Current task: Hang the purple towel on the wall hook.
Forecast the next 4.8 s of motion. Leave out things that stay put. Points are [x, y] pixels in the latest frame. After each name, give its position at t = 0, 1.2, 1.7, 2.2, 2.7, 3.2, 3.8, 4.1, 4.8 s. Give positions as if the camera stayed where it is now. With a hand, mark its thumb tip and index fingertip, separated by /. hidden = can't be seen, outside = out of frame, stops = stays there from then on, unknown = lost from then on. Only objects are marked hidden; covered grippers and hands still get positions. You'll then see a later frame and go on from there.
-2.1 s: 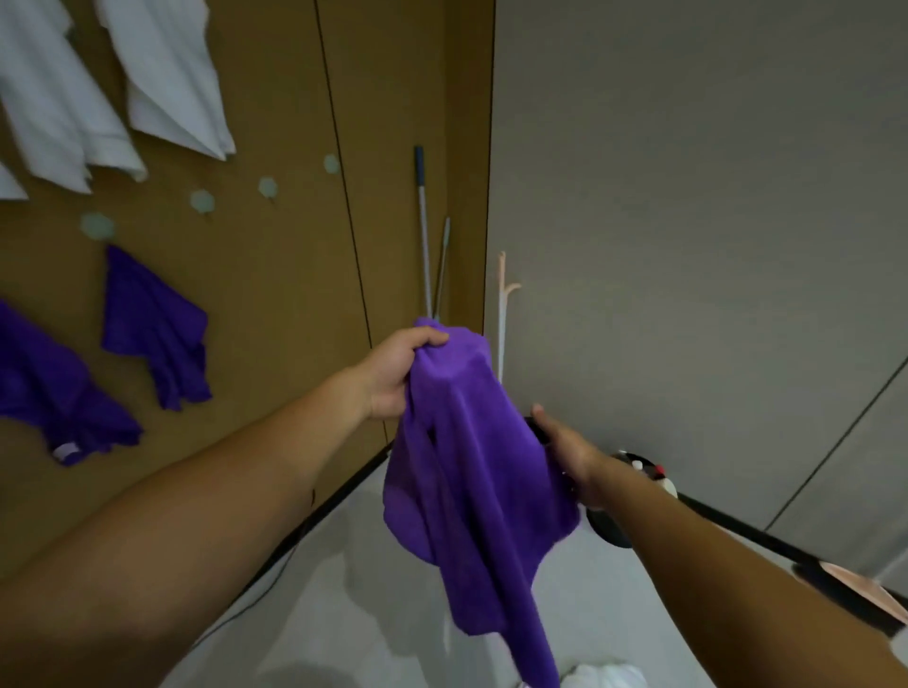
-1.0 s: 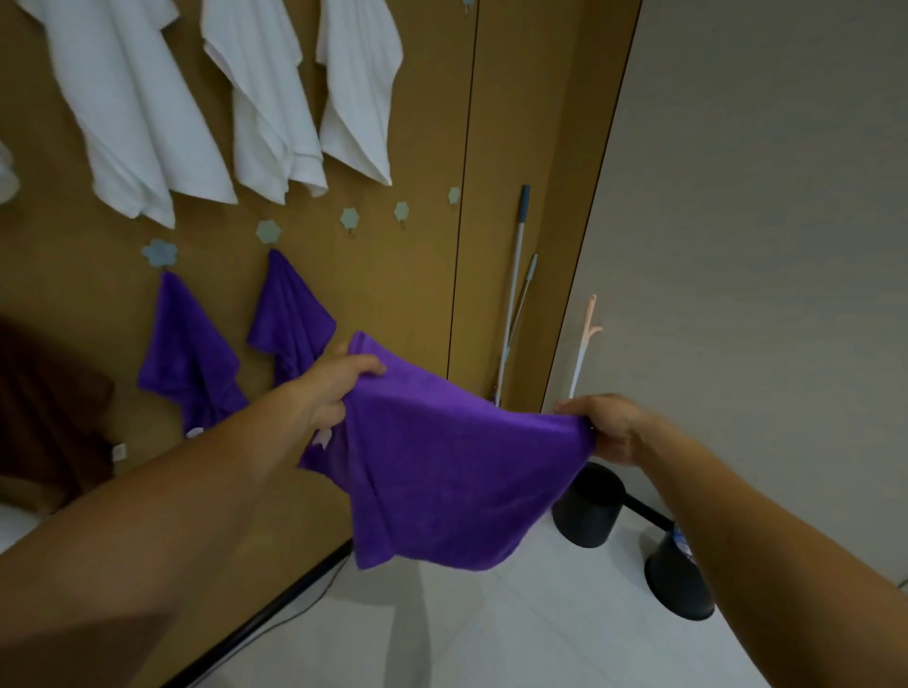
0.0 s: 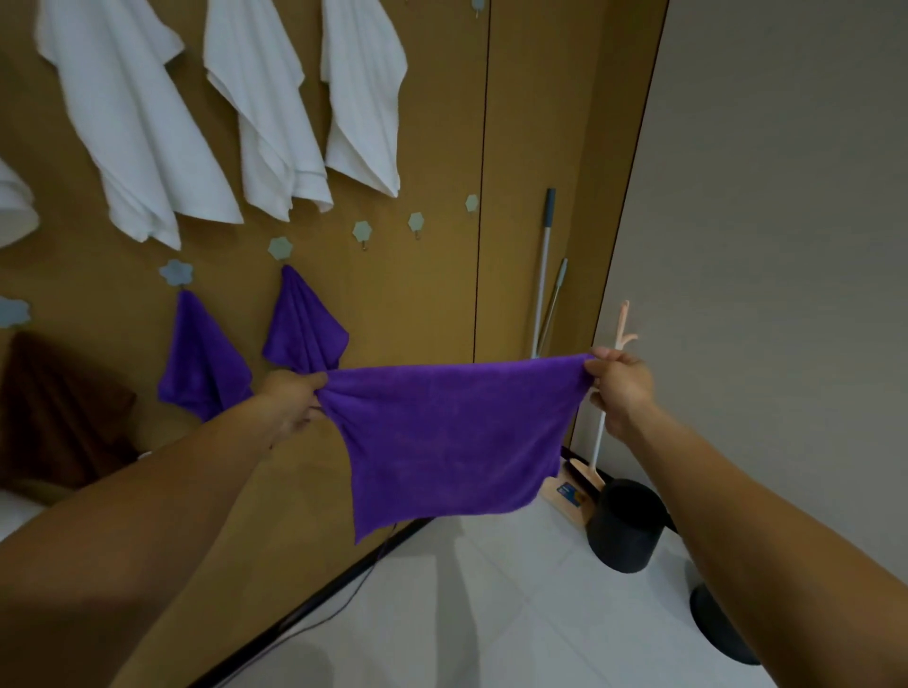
purple towel: [451, 440] [450, 457] [459, 446] [450, 432] [422, 364] [406, 348] [396, 283] [384, 280] [385, 302]
left hand: [324, 378]/[327, 390] [327, 388]/[336, 370] [336, 400]/[333, 371] [320, 396]/[312, 378] [324, 335]/[327, 327] [382, 289]/[372, 295] [358, 247]/[361, 256] [340, 236]/[336, 247] [358, 271]/[347, 284]
right hand: [587, 368]/[589, 352] [532, 415]/[544, 404] [546, 372]/[538, 375] [533, 354]/[519, 351] [494, 310]/[495, 310] [420, 294]/[423, 293] [395, 243]/[401, 249] [379, 228]/[382, 235] [386, 270]/[389, 275]

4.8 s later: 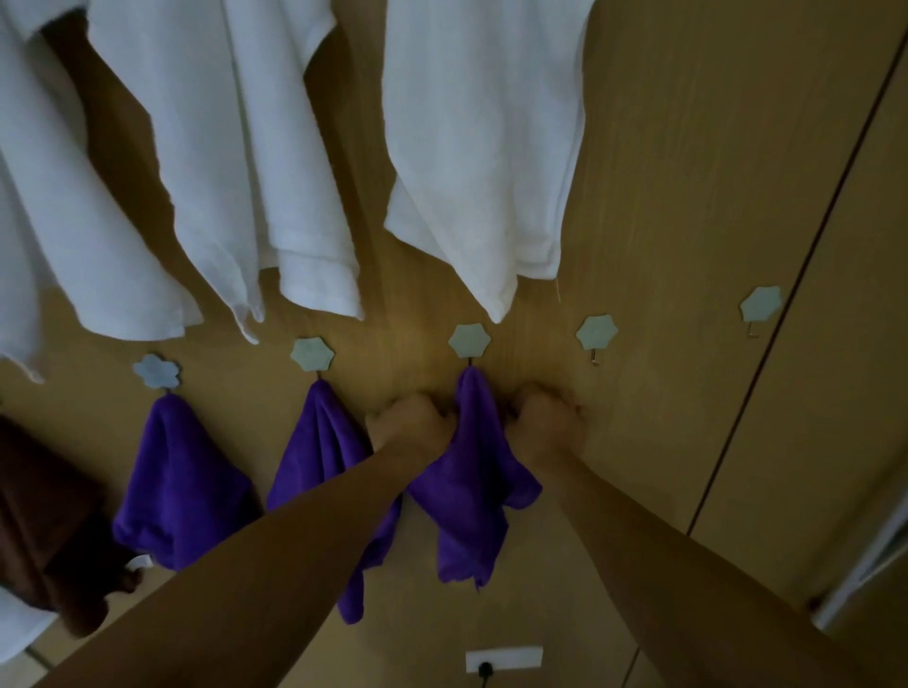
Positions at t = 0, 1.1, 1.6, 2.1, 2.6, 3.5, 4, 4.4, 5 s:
purple towel: [475, 479] [472, 483] [469, 493] [434, 528] outside stops
left hand: [452, 402]/[432, 415] [457, 430]/[439, 394] [448, 422]/[454, 376] [468, 473]/[471, 409] outside/[607, 664] unknown
right hand: [509, 407]/[515, 415] [517, 472]/[526, 425] [481, 409]/[476, 393] [513, 489]/[535, 439] outside unknown

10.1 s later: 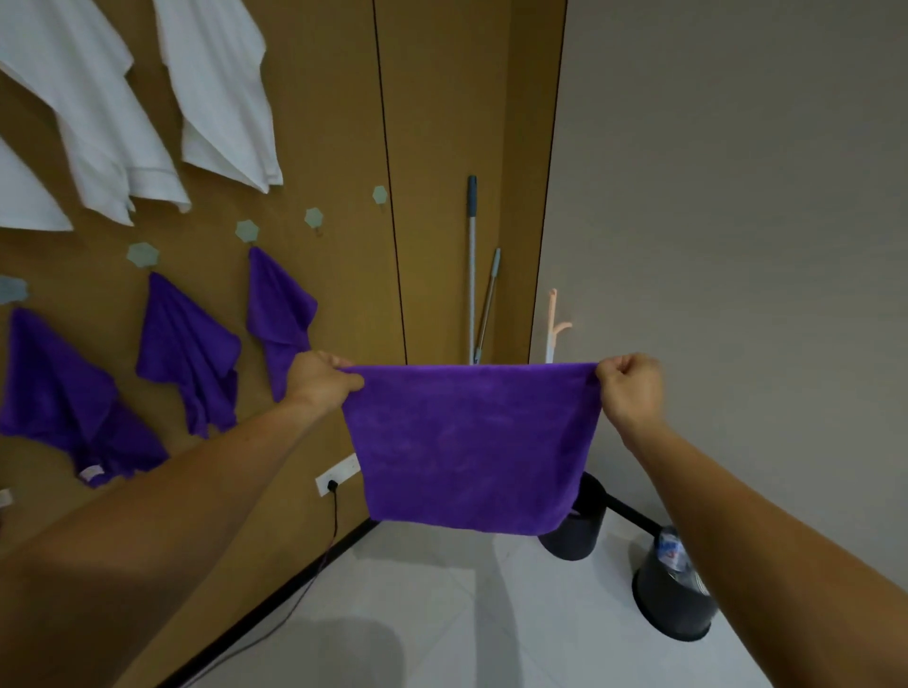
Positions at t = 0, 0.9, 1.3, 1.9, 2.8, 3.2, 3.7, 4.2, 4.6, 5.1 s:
purple towel: [471, 445] [400, 394] [373, 365] [339, 323] [329, 349] [329, 353] [324, 358] [325, 355] [336, 351] [347, 340]
left hand: [359, 381]/[353, 372] [344, 292]/[335, 296] [340, 260]/[346, 267] [305, 219]/[307, 237] [314, 252]/[303, 253] [342, 274]/[317, 238] [333, 319]/[318, 313] [331, 261]/[307, 247] [324, 254]/[316, 234] [332, 277]/[310, 248]
right hand: [606, 367]/[601, 374] [402, 287]/[409, 298] [368, 257]/[375, 263] [333, 216]/[340, 220] [338, 249]/[342, 240] [330, 253]/[321, 237] [348, 292]/[337, 282] [329, 253]/[320, 235] [330, 252]/[318, 239] [346, 282]/[348, 263]

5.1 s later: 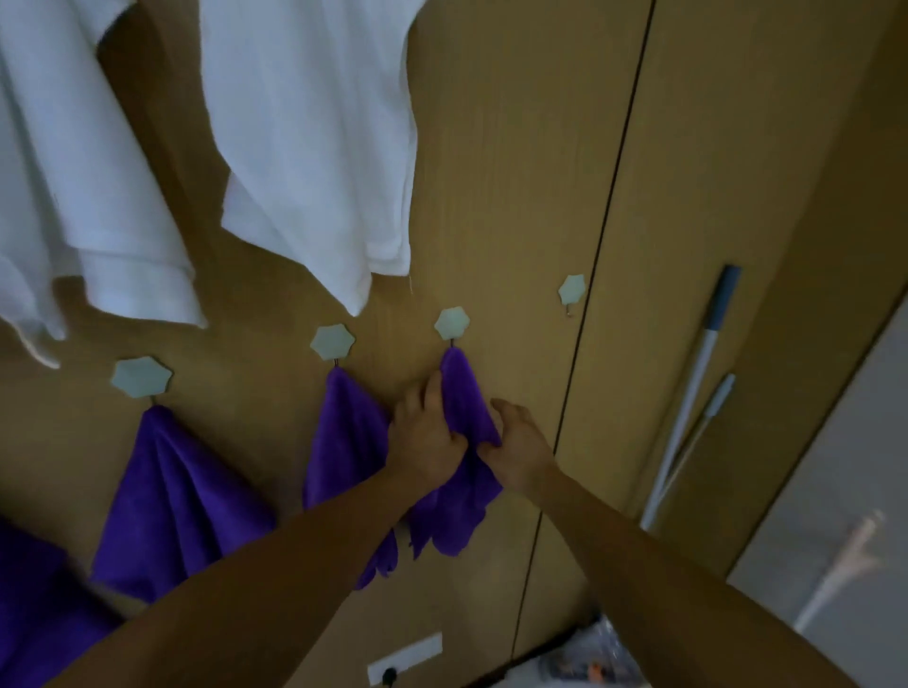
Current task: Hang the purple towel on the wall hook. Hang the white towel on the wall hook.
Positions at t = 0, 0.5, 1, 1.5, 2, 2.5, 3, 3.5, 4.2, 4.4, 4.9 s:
purple towel: [461, 461] [434, 525] stops
left hand: [458, 433]/[433, 371] [602, 683]/[615, 604] unknown
right hand: [480, 446]/[491, 401] outside unknown

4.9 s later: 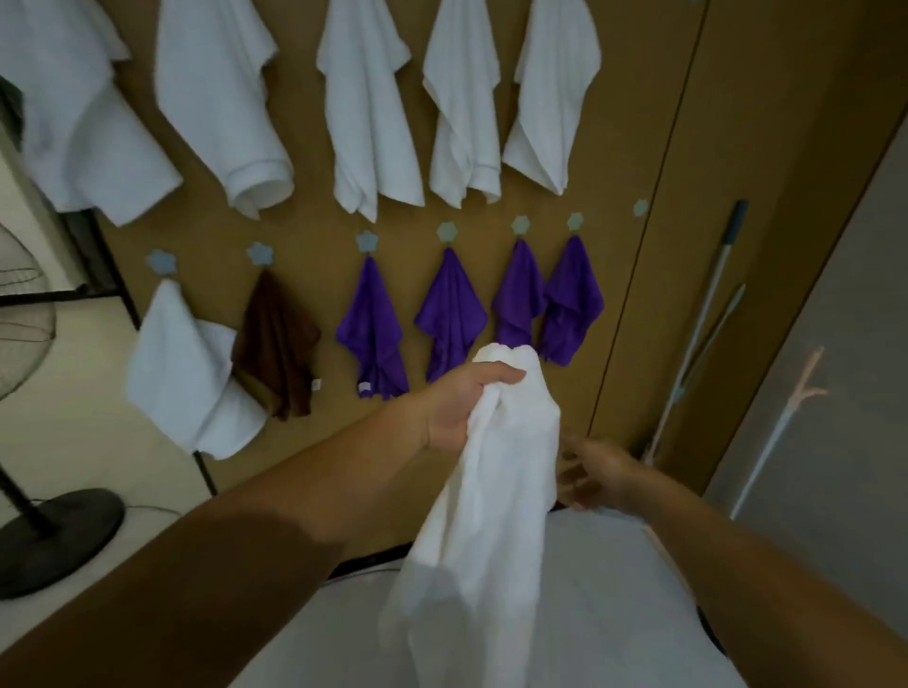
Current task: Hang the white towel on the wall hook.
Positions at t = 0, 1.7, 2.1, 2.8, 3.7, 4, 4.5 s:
white towel: [490, 518] [468, 488] [485, 472] [520, 440] [521, 495] [554, 479] [588, 469]
left hand: [525, 380]/[535, 399] [333, 366]/[327, 380] [333, 360]/[323, 374] [375, 344]/[370, 346] [407, 391]/[407, 399] [429, 389]/[430, 399] [498, 396]/[493, 383]
right hand: [553, 427]/[559, 463] [587, 351]/[593, 360] [614, 327]/[620, 331] [648, 340]/[645, 330] [624, 407]/[639, 408] [655, 377]/[658, 376] [684, 407]/[688, 410]

